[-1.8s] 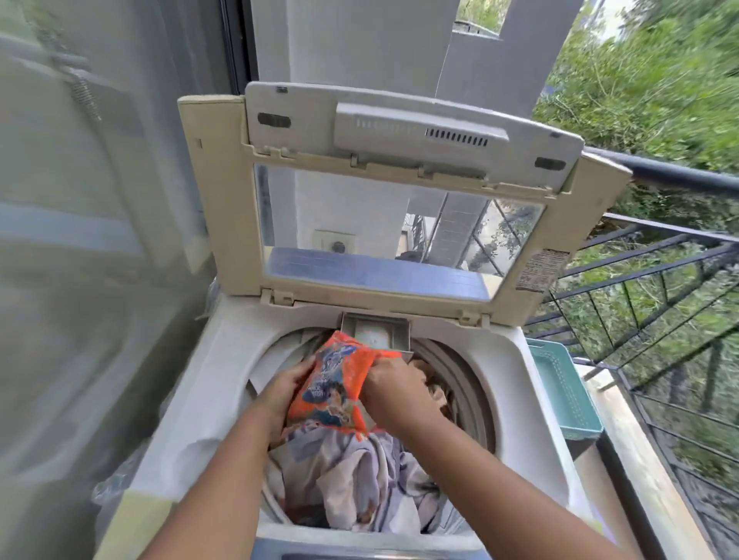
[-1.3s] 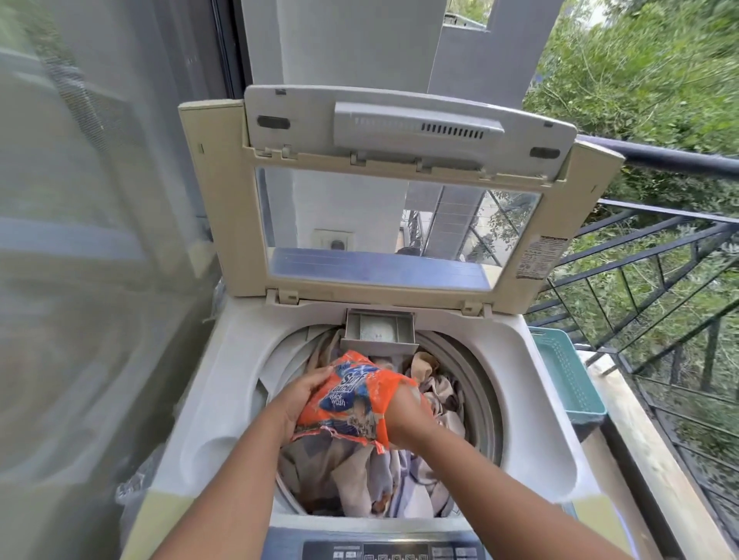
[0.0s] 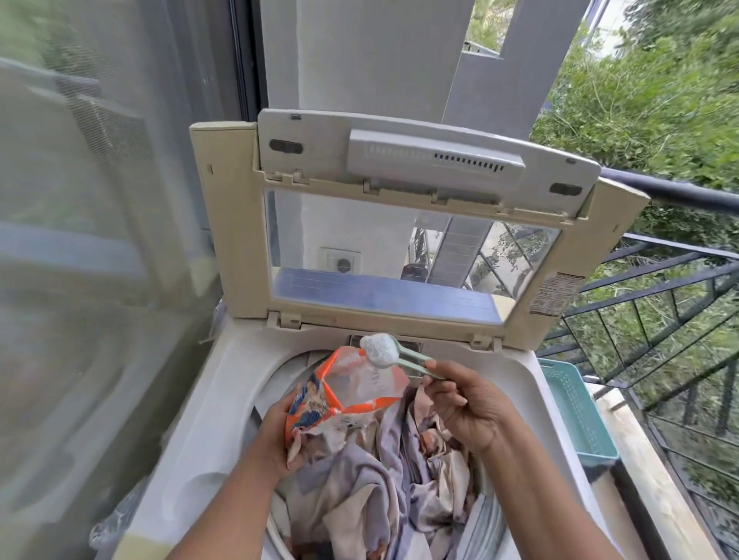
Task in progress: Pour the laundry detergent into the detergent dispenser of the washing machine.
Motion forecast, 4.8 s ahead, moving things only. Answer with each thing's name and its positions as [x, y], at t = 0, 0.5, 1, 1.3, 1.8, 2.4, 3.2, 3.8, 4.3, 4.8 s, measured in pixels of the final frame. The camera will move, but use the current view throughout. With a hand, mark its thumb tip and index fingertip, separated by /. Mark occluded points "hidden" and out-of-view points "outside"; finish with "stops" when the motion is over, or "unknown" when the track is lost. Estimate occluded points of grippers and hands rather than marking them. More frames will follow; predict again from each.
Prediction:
orange and white detergent packet: [341, 396] [290, 371] [288, 373] [289, 374] [291, 374] [328, 380] [365, 403] [503, 384] [667, 366] [620, 391]
small green scoop: [394, 356] [410, 333] [414, 334] [412, 334] [400, 336] [361, 340] [357, 399] [501, 379] [660, 359] hidden
left hand: [315, 389]/[337, 405] [299, 394]/[333, 378] [298, 389]/[332, 373] [300, 392]/[334, 377] [303, 393]/[334, 376] [311, 393]/[326, 399] [329, 397]/[349, 418] [463, 348]/[494, 388] [641, 336]/[681, 376] [602, 344]/[628, 383]
right hand: [434, 377]/[426, 369] [427, 347]/[433, 349] [422, 347]/[423, 359] [417, 350]/[417, 360] [412, 368]/[417, 373] [384, 348]/[383, 351] [417, 387]/[423, 393] [583, 375]/[566, 370] [726, 338]/[719, 331] [657, 362]/[649, 361]

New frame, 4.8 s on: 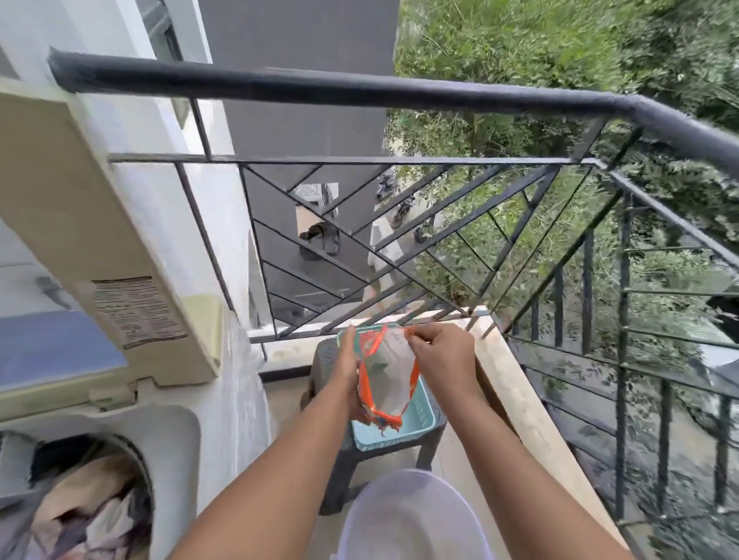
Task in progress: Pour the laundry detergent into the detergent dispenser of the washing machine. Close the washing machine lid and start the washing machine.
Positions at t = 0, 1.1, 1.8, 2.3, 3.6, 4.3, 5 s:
orange and white detergent packet: [386, 375] [368, 406] stops
grey detergent dispenser drawer: [14, 464] [14, 464] [14, 464] [6, 449] [89, 420] [88, 412] [82, 410]
left hand: [358, 320]/[399, 359] [379, 338]/[368, 353] [38, 466]/[85, 436] outside outside outside outside
right hand: [408, 334]/[403, 333] [383, 387]/[389, 394] [114, 446]/[137, 408] outside [20, 450]/[48, 453] [11, 422]/[59, 423] outside/[24, 463]

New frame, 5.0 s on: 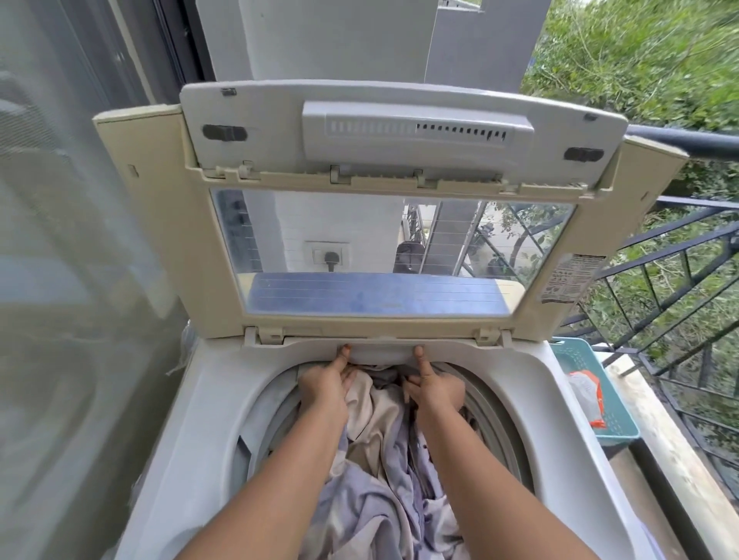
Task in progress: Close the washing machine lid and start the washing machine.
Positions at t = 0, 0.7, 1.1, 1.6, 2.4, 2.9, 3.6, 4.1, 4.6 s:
washing machine lid with window: [387, 234] [393, 243] [399, 235] [398, 247] [424, 345] [401, 451] [392, 463] [393, 461] [394, 471]
left hand: [352, 349]/[346, 359] [413, 67]/[396, 29] [427, 113]/[391, 79] [440, 137]/[396, 94] [420, 378]/[399, 347] outside outside outside outside
right hand: [410, 346]/[410, 374] [428, 83]/[436, 61] [423, 126]/[437, 72] [433, 153]/[448, 88] [480, 408]/[463, 353] outside outside outside outside

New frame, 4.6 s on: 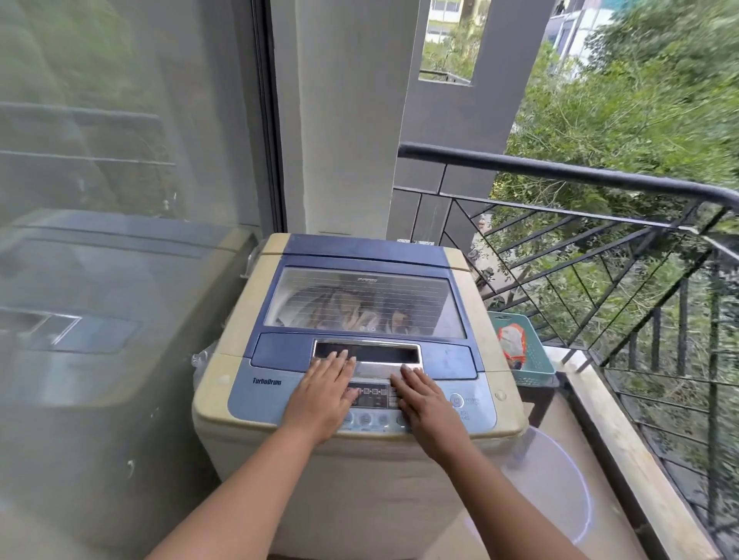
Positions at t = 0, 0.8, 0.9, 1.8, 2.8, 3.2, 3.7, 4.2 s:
left hand: [362, 387]/[353, 349] [437, 386]/[438, 364] [436, 387]/[437, 364] [352, 359]/[368, 370] [355, 350]/[376, 365] [350, 347]/[373, 369] stops
right hand: [402, 397]/[392, 369] [477, 442]/[456, 417] [479, 437]/[459, 416] [412, 379]/[396, 369] [395, 357]/[370, 373] stops

